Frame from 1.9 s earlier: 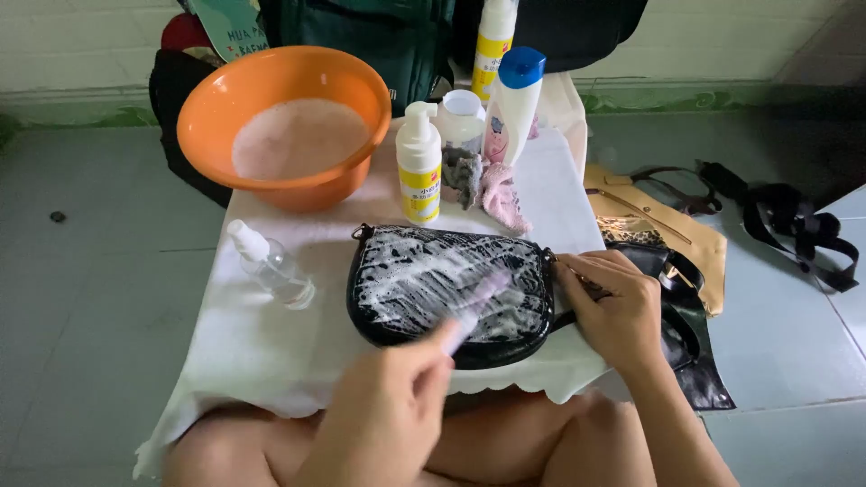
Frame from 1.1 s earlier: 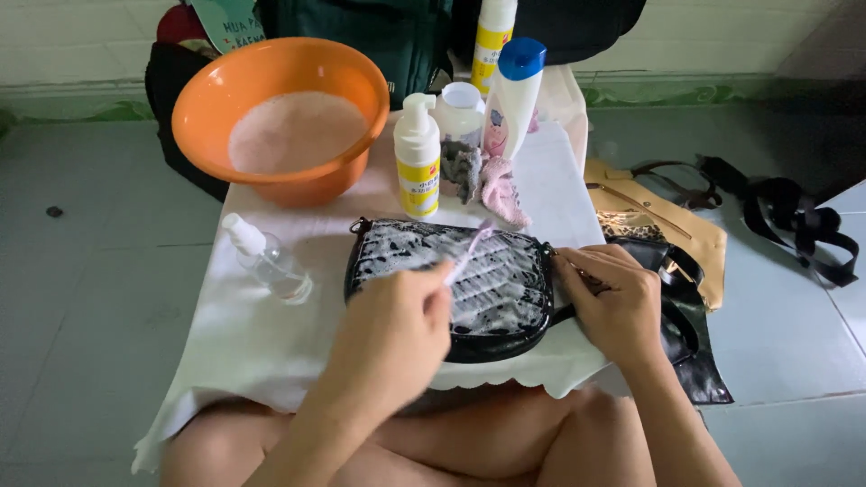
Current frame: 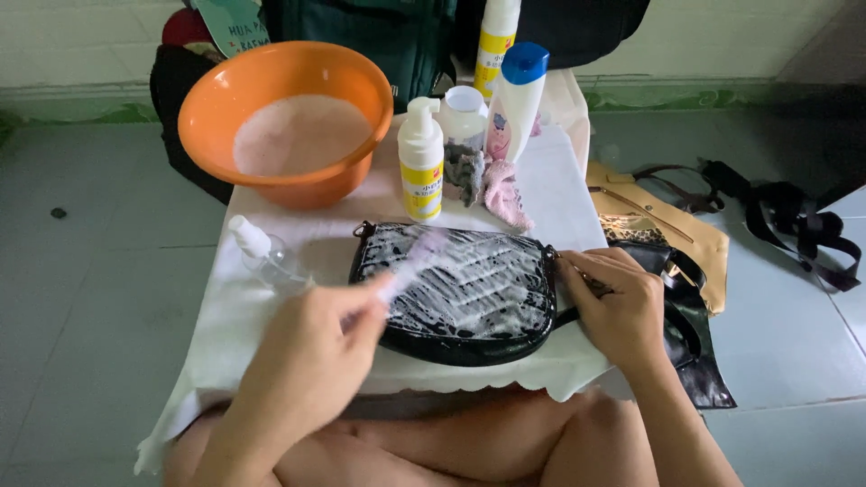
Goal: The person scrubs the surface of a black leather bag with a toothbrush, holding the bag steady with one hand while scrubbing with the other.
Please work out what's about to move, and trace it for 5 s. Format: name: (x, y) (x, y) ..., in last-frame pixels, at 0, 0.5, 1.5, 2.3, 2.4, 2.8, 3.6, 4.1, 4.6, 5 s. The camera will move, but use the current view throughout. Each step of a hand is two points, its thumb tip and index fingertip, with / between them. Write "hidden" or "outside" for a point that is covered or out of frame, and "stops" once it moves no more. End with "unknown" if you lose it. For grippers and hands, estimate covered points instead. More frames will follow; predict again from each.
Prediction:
white and lilac toothbrush: (394, 284) (380, 300) (312, 341) (302, 330) (338, 356) (326, 325) (342, 291) (357, 280) (389, 304) (401, 279)
left hand: (376, 317)/(392, 304) (352, 332)/(371, 308) (281, 378)/(302, 346) (277, 367)/(295, 330) (299, 384)/(323, 352) (302, 357)/(325, 329) (317, 318)/(334, 295) (335, 307)/(354, 278) (359, 325)/(387, 304) (375, 302)/(396, 282)

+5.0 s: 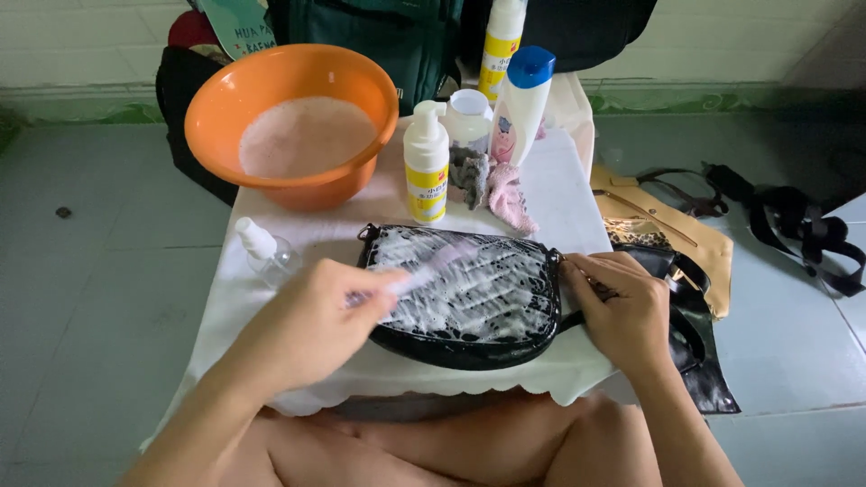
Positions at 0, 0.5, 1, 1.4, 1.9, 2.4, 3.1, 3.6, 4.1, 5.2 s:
white and lilac toothbrush: (409, 281) (443, 287) (448, 256) (481, 279) (462, 292) (467, 314) (432, 295) (395, 365) (404, 404) (484, 402)
left hand: (383, 304)/(403, 284) (414, 303)/(439, 290) (418, 269)/(442, 252) (446, 288)/(463, 281) (438, 312)/(454, 304) (433, 330)/(456, 317) (408, 324)/(429, 297) (363, 420)/(386, 382) (392, 465)/(397, 421) (467, 450)/(470, 414)

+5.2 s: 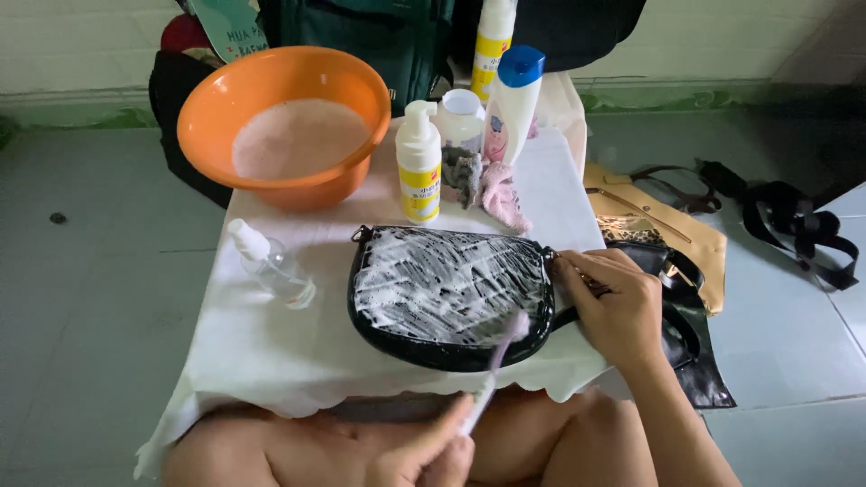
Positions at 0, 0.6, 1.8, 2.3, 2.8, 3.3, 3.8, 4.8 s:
white and lilac toothbrush: (478, 403) (486, 403) (497, 376) (492, 381) (487, 387) (479, 391) (479, 377) (477, 345)
left hand: (461, 452)/(464, 416) (473, 458)/(473, 414) (480, 426)/(489, 383) (472, 434)/(479, 389) (464, 443)/(475, 397) (442, 437)/(454, 387) (455, 434)/(475, 382) (453, 403)/(466, 355)

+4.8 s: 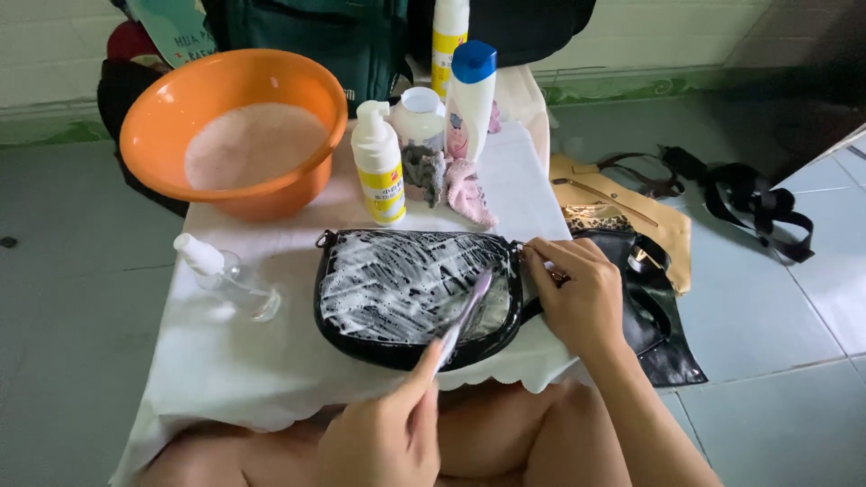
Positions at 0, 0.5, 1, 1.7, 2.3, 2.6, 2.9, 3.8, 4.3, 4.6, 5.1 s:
white and lilac toothbrush: (447, 344) (411, 338) (457, 343) (434, 278) (402, 362) (378, 390) (355, 410) (329, 383) (315, 338) (336, 344) (380, 346)
left hand: (424, 404)/(436, 355) (395, 395)/(402, 348) (438, 384)/(451, 349) (420, 310)/(436, 281) (370, 411)/(394, 371) (345, 438)/(355, 395) (326, 465)/(339, 421) (295, 435)/(314, 390) (311, 394)/(328, 353) (323, 396)/(336, 371) (359, 388)/(379, 349)

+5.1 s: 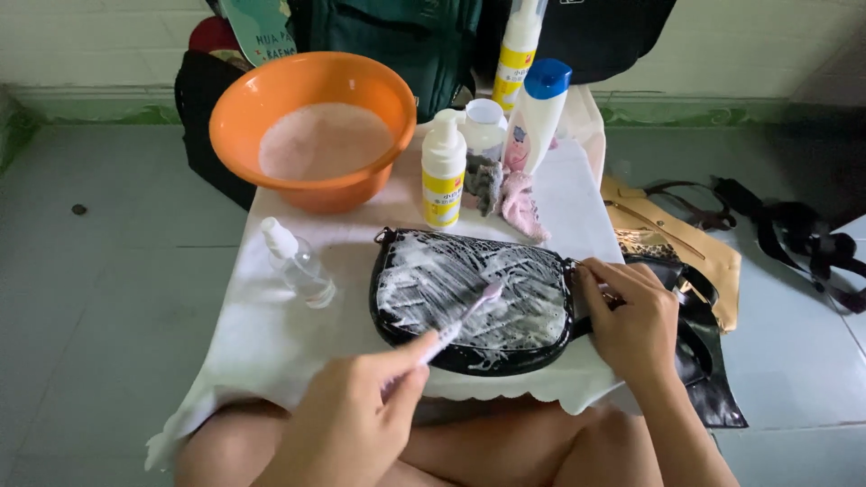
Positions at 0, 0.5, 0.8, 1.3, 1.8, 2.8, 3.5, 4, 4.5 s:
white and lilac toothbrush: (438, 344) (443, 296) (454, 276) (424, 323) (352, 325) (345, 297) (359, 274) (393, 274) (432, 301)
left hand: (417, 382)/(436, 347) (419, 329)/(436, 298) (439, 309)/(457, 285) (401, 358)/(420, 328) (326, 367)/(345, 331) (331, 333)/(342, 298) (343, 301)/(349, 277) (381, 301)/(401, 279) (410, 321)/(428, 299)

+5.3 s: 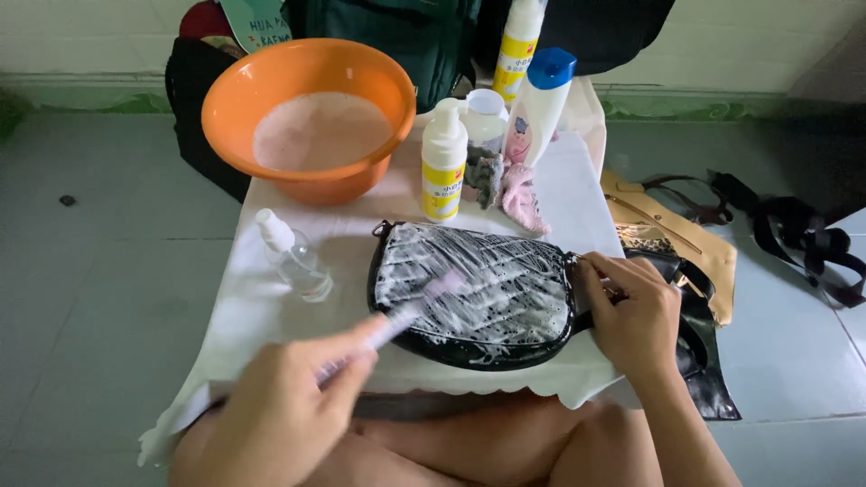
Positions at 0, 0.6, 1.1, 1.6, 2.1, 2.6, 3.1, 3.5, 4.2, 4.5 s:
white and lilac toothbrush: (390, 327) (335, 371) (322, 357) (321, 348) (355, 374) (396, 386) (456, 415) (485, 401) (413, 386) (411, 386)
left hand: (361, 365)/(380, 336) (298, 427)/(325, 383) (289, 407)/(312, 371) (295, 400)/(310, 358) (325, 422)/(340, 386) (380, 441)/(380, 403) (438, 465)/(441, 423) (475, 451)/(473, 409) (399, 439)/(399, 401) (391, 441)/(394, 401)

